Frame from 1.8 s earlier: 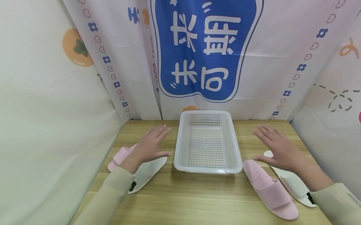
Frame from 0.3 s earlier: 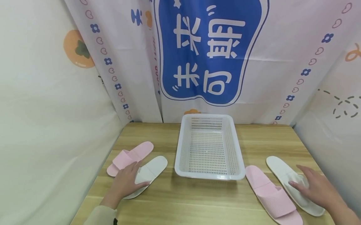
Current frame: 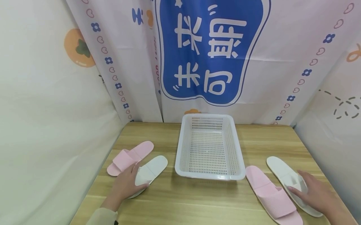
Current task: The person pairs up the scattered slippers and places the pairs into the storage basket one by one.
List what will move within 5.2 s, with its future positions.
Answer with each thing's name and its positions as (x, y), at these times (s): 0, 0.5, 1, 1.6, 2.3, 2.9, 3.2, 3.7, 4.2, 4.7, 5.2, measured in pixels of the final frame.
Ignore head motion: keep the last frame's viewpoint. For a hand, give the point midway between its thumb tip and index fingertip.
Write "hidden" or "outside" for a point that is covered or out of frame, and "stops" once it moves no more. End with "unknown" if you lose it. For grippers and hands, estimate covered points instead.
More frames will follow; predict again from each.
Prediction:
white slipper: (146, 176) (146, 175) (146, 175) (146, 174) (147, 174) (148, 168) (147, 165) (147, 161) (146, 154) (150, 145) (155, 140)
white slipper: (293, 184) (293, 184) (293, 183) (293, 183) (293, 181) (294, 174) (294, 170) (293, 165) (291, 157) (289, 151) (286, 146)
left hand: (140, 173) (138, 174) (136, 176) (136, 175) (137, 176) (138, 171) (137, 168) (135, 164) (134, 157) (137, 149) (141, 143)
right hand: (288, 180) (289, 184) (289, 184) (291, 184) (294, 184) (295, 178) (296, 175) (295, 171) (295, 164) (295, 158) (291, 153)

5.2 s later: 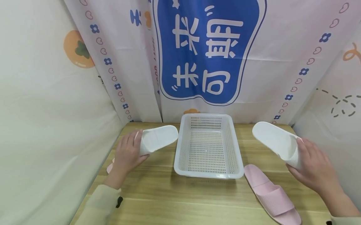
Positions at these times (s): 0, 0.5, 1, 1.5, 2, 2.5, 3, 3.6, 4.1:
white slipper: (153, 140) (158, 137) (164, 137) (171, 136) (178, 136) (185, 137) (190, 137) (193, 137) (194, 138)
white slipper: (282, 144) (277, 141) (272, 138) (266, 137) (263, 137) (254, 138) (246, 138) (239, 140) (233, 141)
left hand: (140, 143) (145, 140) (151, 139) (158, 137) (165, 137) (172, 137) (176, 137) (180, 138) (182, 138)
right hand: (288, 151) (284, 148) (279, 146) (274, 145) (271, 143) (263, 143) (253, 143) (245, 144) (240, 145)

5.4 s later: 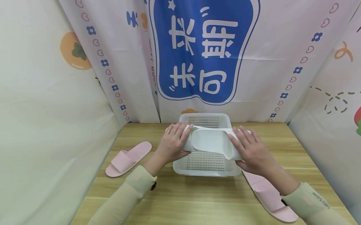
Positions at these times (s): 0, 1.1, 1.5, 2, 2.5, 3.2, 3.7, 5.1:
white slipper: (192, 139) (195, 140) (196, 140) (198, 141) (199, 141) (201, 142) stops
white slipper: (223, 142) (219, 143) (218, 143) (217, 143) (217, 144) (215, 145) stops
left hand: (187, 139) (190, 140) (192, 140) (194, 141) (195, 141) (198, 141) stops
right hand: (227, 147) (222, 148) (220, 148) (218, 148) (215, 148) (213, 148) (213, 148) (210, 149)

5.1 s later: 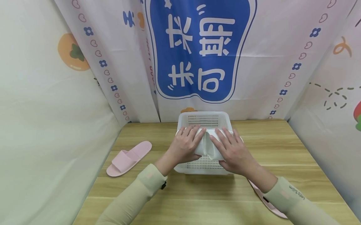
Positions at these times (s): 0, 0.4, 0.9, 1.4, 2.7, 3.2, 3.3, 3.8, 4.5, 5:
white slipper: (201, 142) (201, 143) (200, 144) (200, 145) (201, 147) (201, 145) (201, 143) (201, 138) (207, 131) (208, 128)
white slipper: (213, 144) (212, 145) (213, 146) (213, 149) (214, 151) (214, 149) (214, 148) (214, 144) (216, 139) (216, 137)
left hand: (199, 141) (198, 143) (198, 144) (198, 146) (198, 146) (197, 145) (197, 144) (193, 141) (179, 145) (178, 150)
right hand: (209, 148) (209, 149) (211, 156) (212, 161) (212, 162) (212, 161) (212, 160) (213, 156) (214, 149) (212, 145)

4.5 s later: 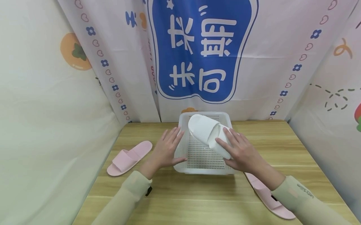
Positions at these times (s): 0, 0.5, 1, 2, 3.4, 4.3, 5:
white slipper: (208, 131) (209, 128) (210, 127) (210, 128) (210, 130) (211, 133) (213, 137)
right hand: (215, 149) (213, 144) (211, 142) (206, 138) (202, 135) (200, 136) (200, 138)

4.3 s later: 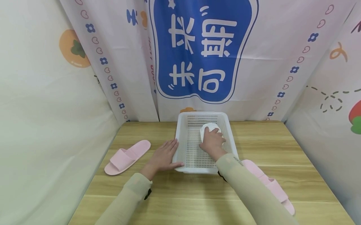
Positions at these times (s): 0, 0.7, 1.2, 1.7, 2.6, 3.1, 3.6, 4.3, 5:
white slipper: (210, 133) (212, 137) (212, 137) (213, 139) (212, 142) stops
white slipper: (213, 140) (213, 144) (214, 144) (214, 146) (212, 150) stops
right hand: (199, 136) (199, 138) (200, 138) (200, 138) (200, 136) (199, 133) (201, 131) (214, 134) (232, 142)

